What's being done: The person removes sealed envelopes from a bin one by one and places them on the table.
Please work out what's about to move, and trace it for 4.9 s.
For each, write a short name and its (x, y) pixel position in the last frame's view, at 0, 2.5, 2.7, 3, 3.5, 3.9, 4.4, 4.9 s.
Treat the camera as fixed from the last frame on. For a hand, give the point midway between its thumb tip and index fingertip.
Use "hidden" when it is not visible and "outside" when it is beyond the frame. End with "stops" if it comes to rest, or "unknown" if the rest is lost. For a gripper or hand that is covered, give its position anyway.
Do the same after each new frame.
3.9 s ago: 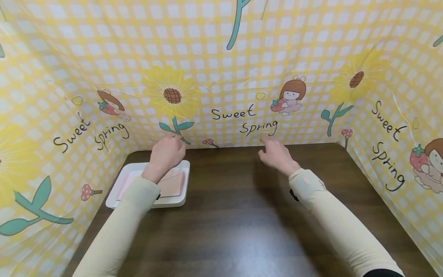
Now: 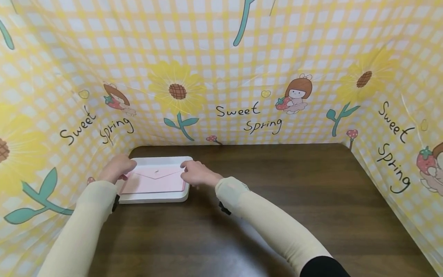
right hand: (175, 169) (172, 184) (172, 184) (172, 183) (173, 177) (173, 175) (172, 173) (175, 177)

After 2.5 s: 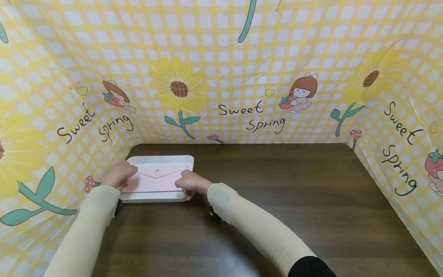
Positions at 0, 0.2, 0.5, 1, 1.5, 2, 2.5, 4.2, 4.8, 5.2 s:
pale pink envelope: (156, 179) (155, 179) (155, 180) (155, 177) (154, 177) (154, 176) (158, 178) (160, 176) (162, 174) (164, 172)
right hand: (173, 184) (173, 183) (173, 183) (174, 176) (174, 174) (173, 172) (176, 177) (180, 173) (182, 170) (185, 169)

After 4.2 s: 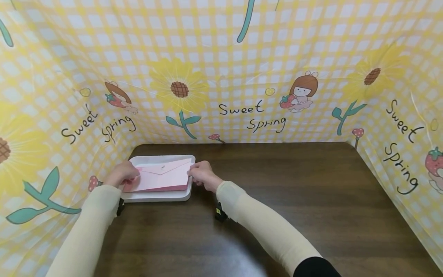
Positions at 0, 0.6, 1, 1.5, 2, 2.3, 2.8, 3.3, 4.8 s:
pale pink envelope: (162, 175) (164, 174) (165, 172) (168, 171) (172, 171) (175, 172) (178, 171) (183, 169) (211, 161)
right hand: (181, 172) (184, 170) (187, 168) (190, 168) (195, 170) (197, 171) (201, 170) (205, 168) (231, 164)

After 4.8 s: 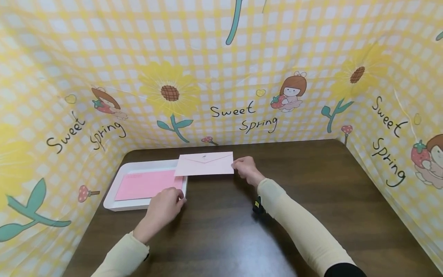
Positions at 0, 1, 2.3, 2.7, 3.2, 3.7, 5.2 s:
pale pink envelope: (205, 164) (216, 161) (222, 162) (222, 163) (222, 163) (221, 164) (222, 159)
right hand: (225, 166) (236, 163) (240, 163) (240, 162) (241, 162) (236, 166) (230, 169)

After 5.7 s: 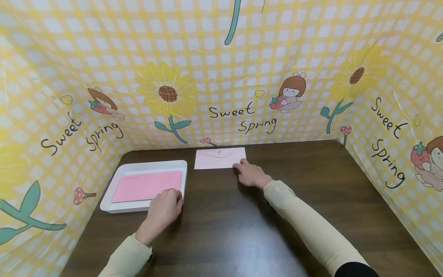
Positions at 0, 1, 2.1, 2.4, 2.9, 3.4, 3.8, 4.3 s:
left hand: (175, 200) (175, 200) (164, 191) (154, 185) (142, 184) (132, 183) (128, 181) (123, 182)
right hand: (228, 169) (230, 167) (215, 168) (208, 168) (197, 169) (185, 170) (178, 172) (173, 176)

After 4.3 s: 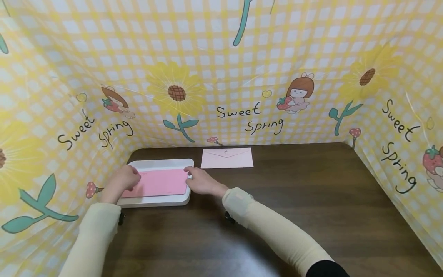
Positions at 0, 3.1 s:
right hand: (179, 173) (166, 182)

